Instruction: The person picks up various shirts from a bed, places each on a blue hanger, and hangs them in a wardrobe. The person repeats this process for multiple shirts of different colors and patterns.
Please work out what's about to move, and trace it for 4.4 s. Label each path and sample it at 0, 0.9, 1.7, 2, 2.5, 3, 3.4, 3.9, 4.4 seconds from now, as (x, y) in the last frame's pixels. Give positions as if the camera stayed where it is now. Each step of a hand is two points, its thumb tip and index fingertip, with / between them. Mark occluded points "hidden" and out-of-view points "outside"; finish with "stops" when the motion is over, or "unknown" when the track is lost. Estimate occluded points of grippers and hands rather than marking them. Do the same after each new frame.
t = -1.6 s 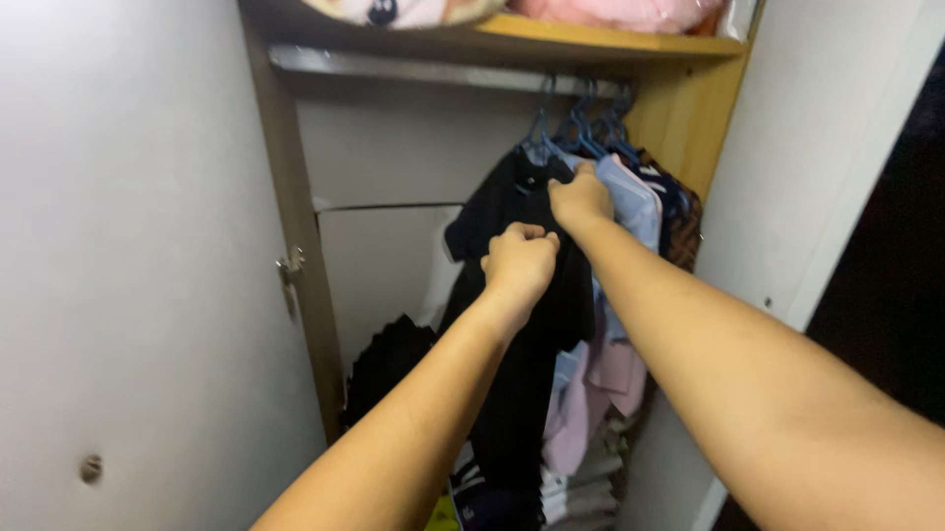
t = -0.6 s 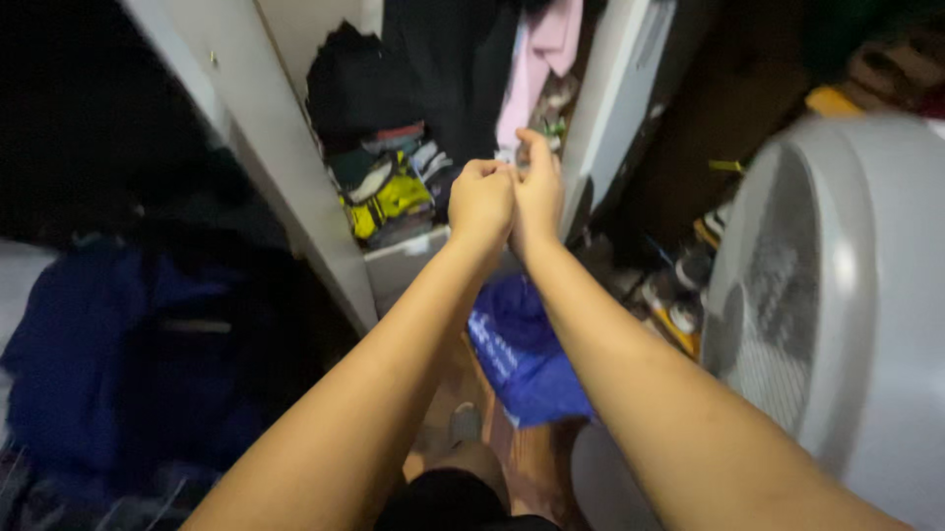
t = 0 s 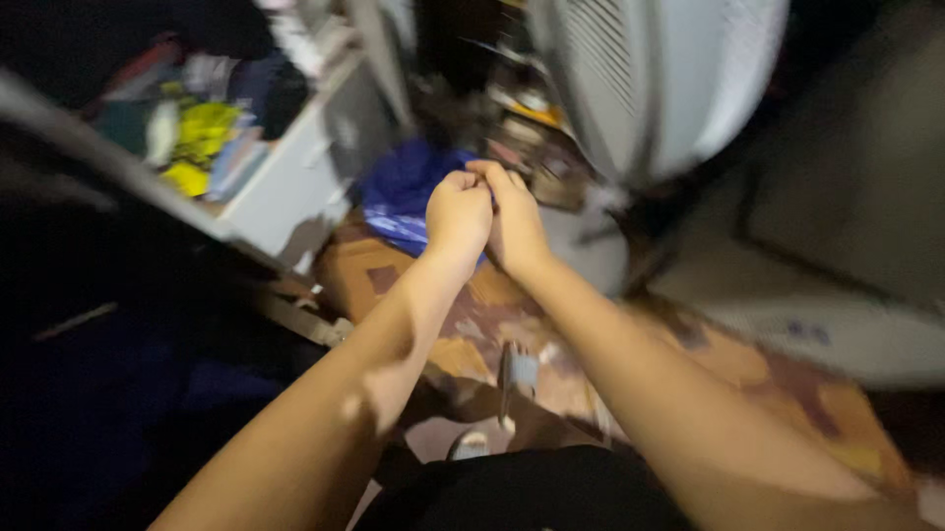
gray printed T-shirt on blue hanger: hidden outside outside outside outside outside outside (663, 399) (632, 285)
left hand: (484, 180)/(489, 186) outside outside outside outside outside (754, 485)/(777, 499) (576, 303)/(600, 308) (553, 170)/(582, 180)
right hand: (473, 202)/(472, 166) outside outside outside outside outside outside (761, 475)/(745, 443) (631, 259)/(627, 249)

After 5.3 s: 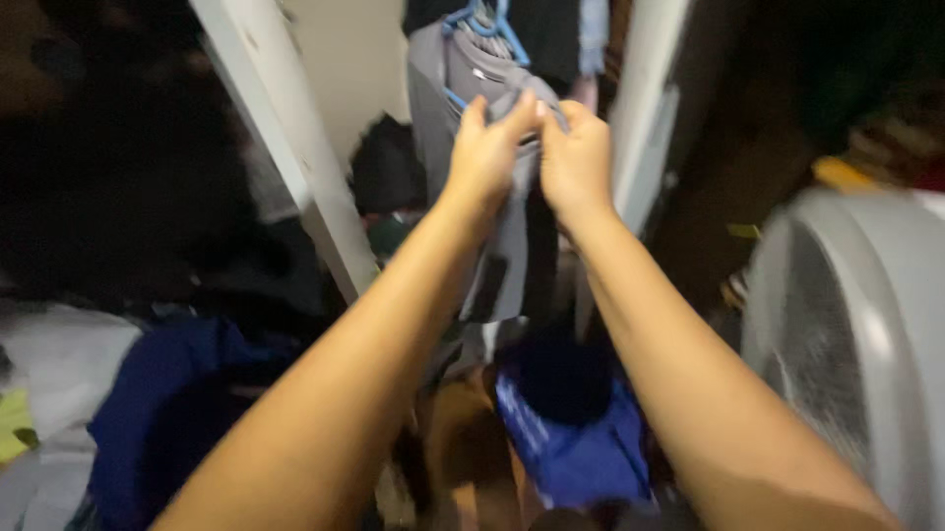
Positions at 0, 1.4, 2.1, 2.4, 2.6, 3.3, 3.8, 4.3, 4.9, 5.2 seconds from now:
gray printed T-shirt on blue hanger: (480, 148) (471, 42) (465, 147) stops
left hand: (526, 96)/(484, 99) (479, 0)/(459, 31) (560, 217)/(569, 234) (604, 325)/(616, 361) (662, 447)/(679, 485) outside unknown
right hand: (536, 108)/(534, 122) outside (569, 208)/(565, 203) (613, 336)/(599, 335) (667, 483)/(656, 471) unknown

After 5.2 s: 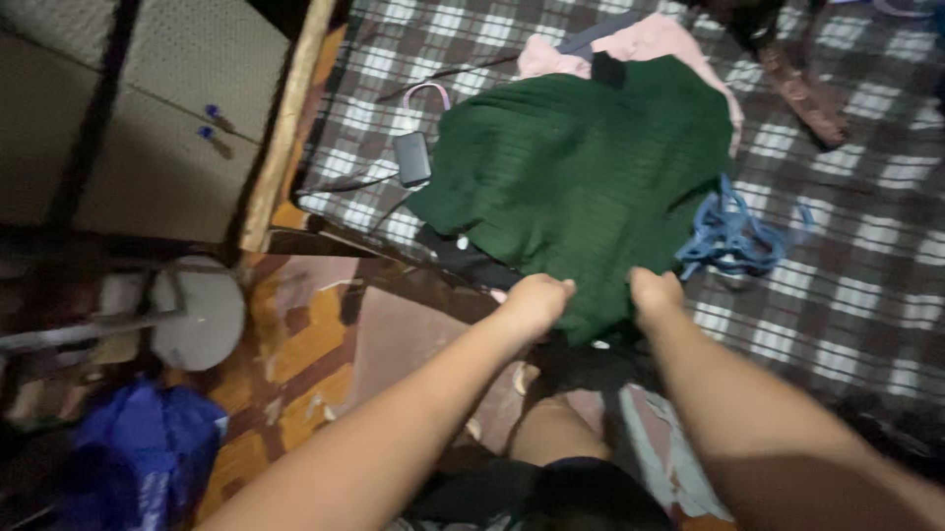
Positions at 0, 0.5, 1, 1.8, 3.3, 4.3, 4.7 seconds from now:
green ribbed shirt on blue hanger: (579, 184) (518, 166) (180, 210) outside outside outside outside
left hand: (574, 284)/(563, 305) (526, 240)/(548, 254) (73, 313)/(159, 285) outside outside outside outside
right hand: (640, 271)/(652, 275) (542, 211)/(568, 216) (52, 415)/(23, 399) outside outside outside outside

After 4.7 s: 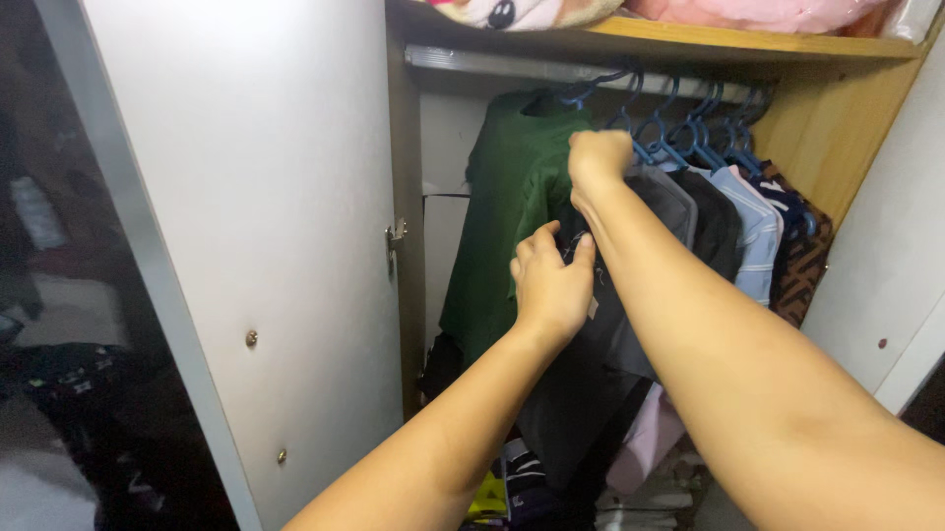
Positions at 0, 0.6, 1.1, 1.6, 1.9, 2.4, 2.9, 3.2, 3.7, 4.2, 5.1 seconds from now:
green ribbed shirt on blue hanger: (509, 221) (507, 198) (494, 190) (522, 248) (567, 245) (511, 418) stops
left hand: (588, 236)/(550, 221) (563, 246)/(526, 211) (516, 237)/(506, 199) (575, 240)/(566, 207) (573, 264)/(559, 236) (569, 370)/(553, 340) outside outside unknown
right hand: (573, 134)/(581, 141) (558, 106)/(562, 111) (561, 122)/(568, 121) (599, 127)/(607, 126) (581, 180)/(601, 176) (588, 301)/(625, 260) outside outside unknown

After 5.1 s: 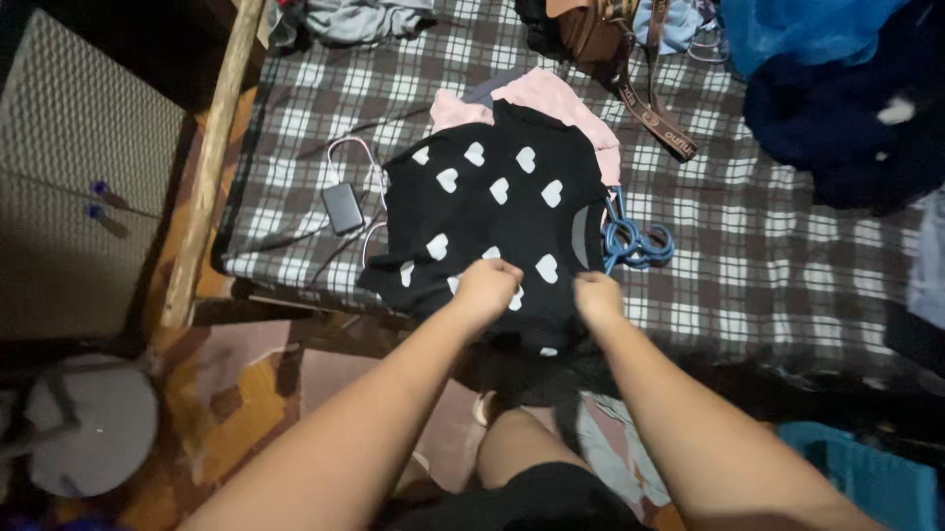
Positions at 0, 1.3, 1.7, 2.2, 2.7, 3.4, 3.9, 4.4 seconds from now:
black heart-print shirt on blue hanger: (495, 221) (377, 137) outside hidden hidden hidden hidden hidden
left hand: (516, 275)/(518, 279) (443, 179)/(443, 175) outside outside outside unknown
right hand: (579, 281)/(578, 278) (435, 253)/(443, 198) outside outside outside unknown

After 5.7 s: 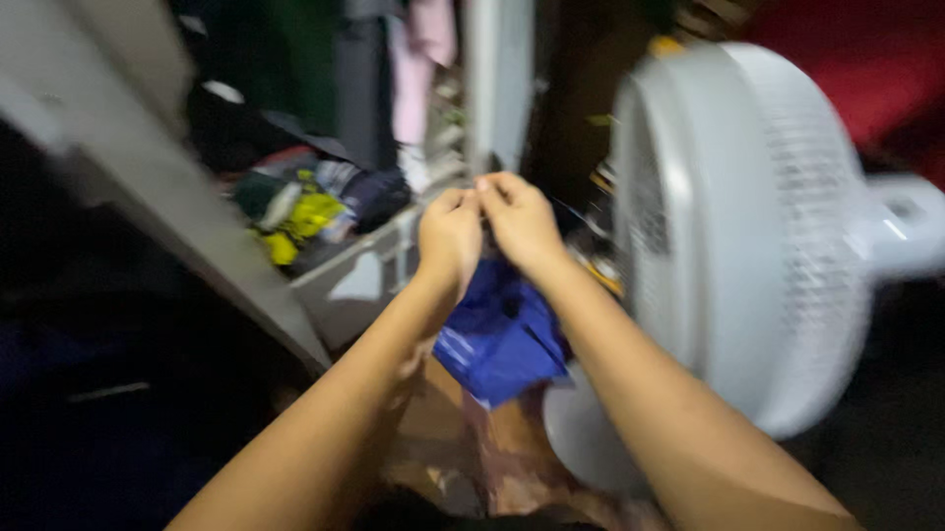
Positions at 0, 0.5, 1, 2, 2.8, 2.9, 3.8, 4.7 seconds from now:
pink dotted cardigan on blue hanger: outside outside outside outside hidden hidden outside (469, 370)
left hand: (471, 194)/(484, 204) (693, 530)/outside outside unknown
right hand: (481, 189)/(477, 188) outside outside outside unknown

